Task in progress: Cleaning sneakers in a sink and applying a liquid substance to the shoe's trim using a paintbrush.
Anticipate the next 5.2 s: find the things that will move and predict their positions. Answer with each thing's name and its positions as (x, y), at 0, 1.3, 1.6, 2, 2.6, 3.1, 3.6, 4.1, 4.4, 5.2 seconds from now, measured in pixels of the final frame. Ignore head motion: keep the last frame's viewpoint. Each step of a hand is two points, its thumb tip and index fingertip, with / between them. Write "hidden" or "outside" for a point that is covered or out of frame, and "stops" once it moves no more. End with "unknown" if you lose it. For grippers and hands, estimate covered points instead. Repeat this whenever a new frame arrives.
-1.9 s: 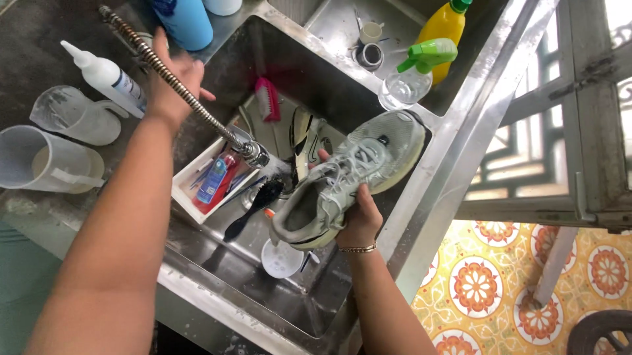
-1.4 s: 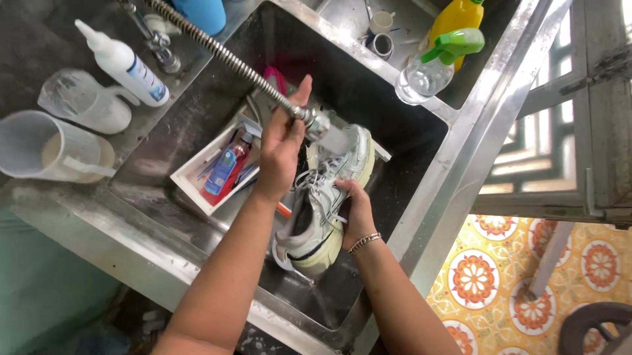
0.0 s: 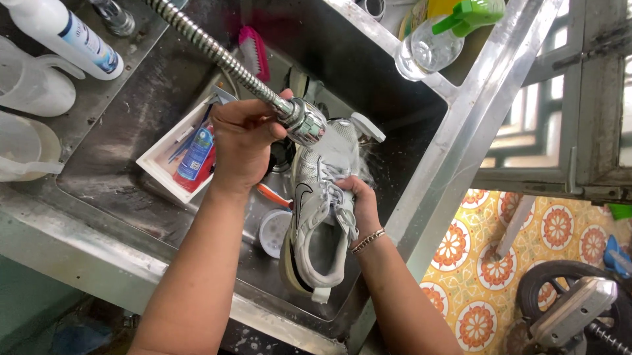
grey and white Nike sneaker: (324, 202) (337, 154) (344, 144) (338, 143) (365, 126) (373, 128) (365, 127) (331, 131) (325, 136) (332, 128)
flexible chrome faucet sprayer: (301, 120) (293, 135) (295, 134) (296, 133) (298, 131) (291, 124) (274, 135) stops
left hand: (281, 129)/(280, 99) (273, 133)/(264, 117) (274, 131)/(267, 116) (276, 131)/(267, 114) (278, 126)/(271, 112) (259, 125)/(266, 111) (322, 153)/(324, 139) (299, 135)/(288, 131) stops
right hand: (342, 181)/(333, 181) (357, 138)/(345, 134) (361, 133)/(351, 130) (355, 130)/(344, 130) (379, 125)/(379, 119) (384, 124)/(386, 117) (376, 134)/(390, 125) (332, 149)/(341, 139) (322, 158)/(344, 134) (338, 142)/(345, 135)

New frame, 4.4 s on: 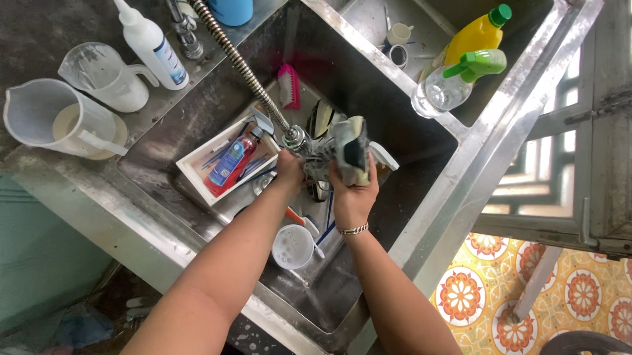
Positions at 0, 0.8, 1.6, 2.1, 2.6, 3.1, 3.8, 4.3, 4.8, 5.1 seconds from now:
grey and white Nike sneaker: (338, 153) (345, 148) (346, 158) (337, 187) (356, 178) (289, 185) (303, 152) (307, 144) (310, 139) (324, 129)
left hand: (312, 153)/(308, 149) (313, 151)/(305, 147) (304, 144)/(298, 145) (330, 144)/(339, 149) (306, 191)/(322, 143) (275, 195)/(272, 186) (287, 172)/(286, 151) (279, 166)/(287, 154) (284, 168)/(293, 148) (295, 172)/(299, 146)
right hand: (332, 166)/(354, 148) (347, 155)/(355, 151) (359, 154)/(354, 161) (344, 193)/(362, 170) (358, 190)/(380, 183) (297, 166)/(318, 146) (311, 186)/(326, 138) (312, 181)/(334, 126) (312, 177)/(343, 123) (312, 169)/(349, 121)

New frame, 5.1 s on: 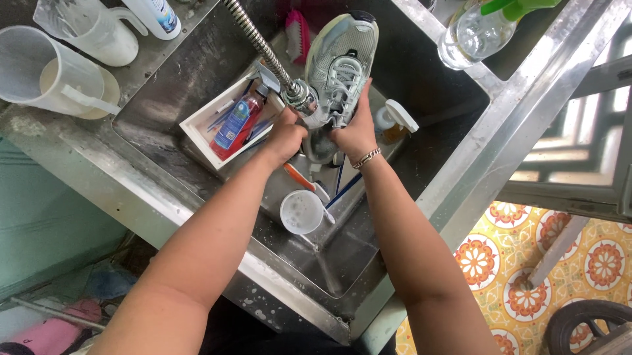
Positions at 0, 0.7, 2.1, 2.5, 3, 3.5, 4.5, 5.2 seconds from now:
grey and white Nike sneaker: (338, 84) (317, 142) (313, 122) (332, 100) (376, 83) (386, 90) (372, 110) (372, 150)
left hand: (306, 133)/(310, 104) (304, 106)/(305, 109) (317, 96)/(304, 92) (313, 107)/(309, 93) (316, 108)/(303, 123) (313, 126)/(315, 122) (335, 116)/(344, 114) (236, 17)/outside
right hand: (324, 129)/(366, 74) (310, 131)/(309, 132) (302, 127)/(305, 115) (324, 110)/(346, 97) (354, 84)/(382, 85) (371, 81)/(401, 87) (360, 101)/(407, 92) (381, 136)/(384, 125)

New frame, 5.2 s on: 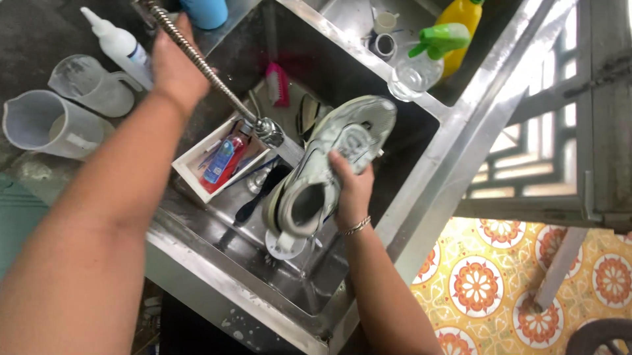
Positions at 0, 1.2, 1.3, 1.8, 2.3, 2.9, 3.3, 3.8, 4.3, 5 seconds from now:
grey and white Nike sneaker: (331, 168) (286, 328) (295, 334) (298, 332) (292, 334) (275, 320) (215, 239) (204, 242) (210, 247) (199, 251)
blue paintbrush with orange bristles: (328, 213) (328, 213) (328, 213) (328, 213) (328, 213) (328, 213) (328, 213) (328, 213) (338, 202) (369, 166)
left hand: (216, 69)/(189, 28) outside/(278, 292) outside/(298, 301) outside/(263, 354) (302, 346)/(318, 336) (265, 320)/(282, 305) (183, 258)/(206, 239) (179, 257)/(203, 235) (186, 263)/(209, 242) (188, 259)/(214, 239)
right hand: (335, 154)/(341, 146) (366, 305)/(369, 277) (383, 308)/(378, 284) (382, 329)/(379, 311) (379, 320)/(374, 304) (354, 274)/(356, 252) (320, 227)/(316, 213) (310, 203)/(316, 197) (326, 211)/(340, 208) (348, 160)/(345, 159)

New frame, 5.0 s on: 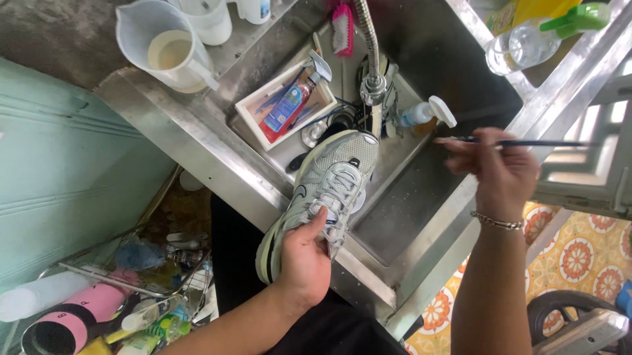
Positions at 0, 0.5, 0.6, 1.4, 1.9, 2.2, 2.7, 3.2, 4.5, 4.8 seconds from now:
grey and white Nike sneaker: (321, 202) (314, 210) (307, 217) (314, 208) (319, 207) (319, 207) (319, 208) (310, 214) (321, 208) (323, 208)
blue paintbrush with orange bristles: (518, 143) outside outside (413, 102) (458, 195) (469, 206) (468, 210) (335, 79) (461, 198) (474, 209)
right hand: (488, 133)/(478, 131) outside outside (435, 100)/(447, 101) (443, 180)/(463, 189) (445, 184)/(469, 193) (446, 191)/(468, 201) (309, 61)/(332, 65) (456, 182)/(470, 190) (455, 188)/(471, 197)

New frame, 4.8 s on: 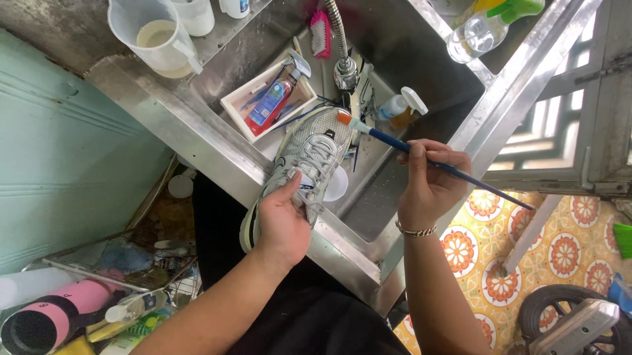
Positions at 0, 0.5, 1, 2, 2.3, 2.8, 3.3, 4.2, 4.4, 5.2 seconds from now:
grey and white Nike sneaker: (301, 176) (301, 172) (301, 173) (274, 196) (290, 180) (297, 173) (297, 173) (322, 184) (329, 192) (393, 37)
blue paintbrush with orange bristles: (433, 162) (440, 176) (440, 188) (180, 2) (276, 3) (431, 123) (424, 137) (480, 191) (481, 207) (448, 227)
left hand: (293, 173)/(306, 156) (295, 172)/(306, 156) (295, 173)/(305, 155) (296, 173)/(309, 162) (299, 175)/(314, 164) (294, 172)/(307, 157) (294, 172)/(305, 157) (316, 193)/(324, 174) (331, 207)/(333, 185) (421, 57)/(390, 42)
right hand: (416, 146)/(431, 153) (421, 159)/(437, 167) (417, 164)/(434, 173) (153, 19)/(164, 12) outside (427, 111)/(440, 115) (411, 124)/(424, 128) (463, 175)/(480, 183) (467, 191)/(483, 199) (437, 218)/(444, 220)

